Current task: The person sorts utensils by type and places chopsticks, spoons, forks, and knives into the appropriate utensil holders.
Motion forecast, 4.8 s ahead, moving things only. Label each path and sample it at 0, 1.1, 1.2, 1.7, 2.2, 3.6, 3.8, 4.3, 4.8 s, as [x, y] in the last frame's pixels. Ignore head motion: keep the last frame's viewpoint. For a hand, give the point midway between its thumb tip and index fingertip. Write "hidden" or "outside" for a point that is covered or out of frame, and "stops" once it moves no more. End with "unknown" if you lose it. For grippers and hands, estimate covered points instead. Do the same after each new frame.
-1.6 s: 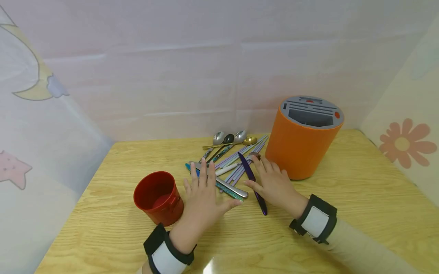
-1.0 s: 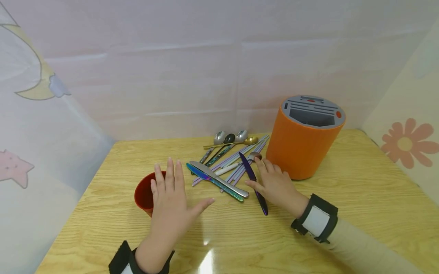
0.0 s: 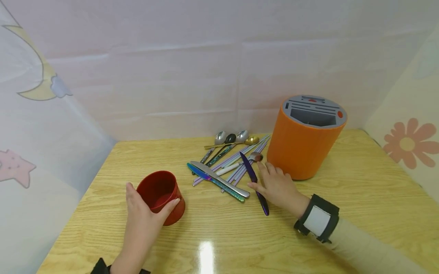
purple table knife: [254, 183] [255, 182] [255, 182] [258, 179] [242, 159] [171, 156] [170, 165] [171, 170] [173, 168]
right hand: [259, 174] [259, 190] [260, 189] [263, 185] [244, 174] [169, 172] [169, 178] [172, 176] [201, 175]

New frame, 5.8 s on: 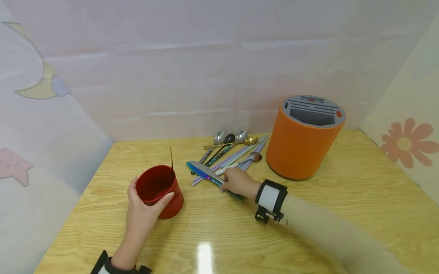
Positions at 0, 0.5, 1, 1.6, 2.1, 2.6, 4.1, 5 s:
silver table knife: [217, 177] [217, 177] [217, 177] [219, 167] [211, 159] [203, 150] [137, 177] [137, 177]
right hand: [228, 188] [227, 187] [227, 185] [229, 177] [215, 172] [196, 163] [195, 180] [266, 161]

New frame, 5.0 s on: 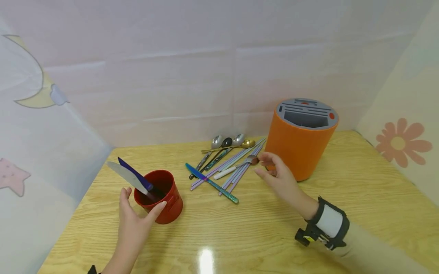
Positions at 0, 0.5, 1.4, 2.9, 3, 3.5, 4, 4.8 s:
lavender chopstick: [221, 168] [221, 168] [221, 168] [221, 168] [221, 168] [221, 168] [227, 164] [225, 153]
left hand: [146, 193] [147, 191] [187, 190] [223, 184] [228, 184] [226, 173] [226, 167] [225, 160]
right hand: [263, 163] [274, 161] [290, 159] [324, 138] stops

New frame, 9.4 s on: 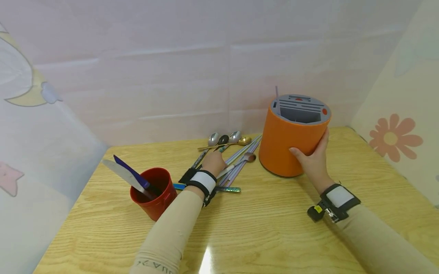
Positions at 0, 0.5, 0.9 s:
lavender chopstick: [231, 158] [229, 159] [226, 149]

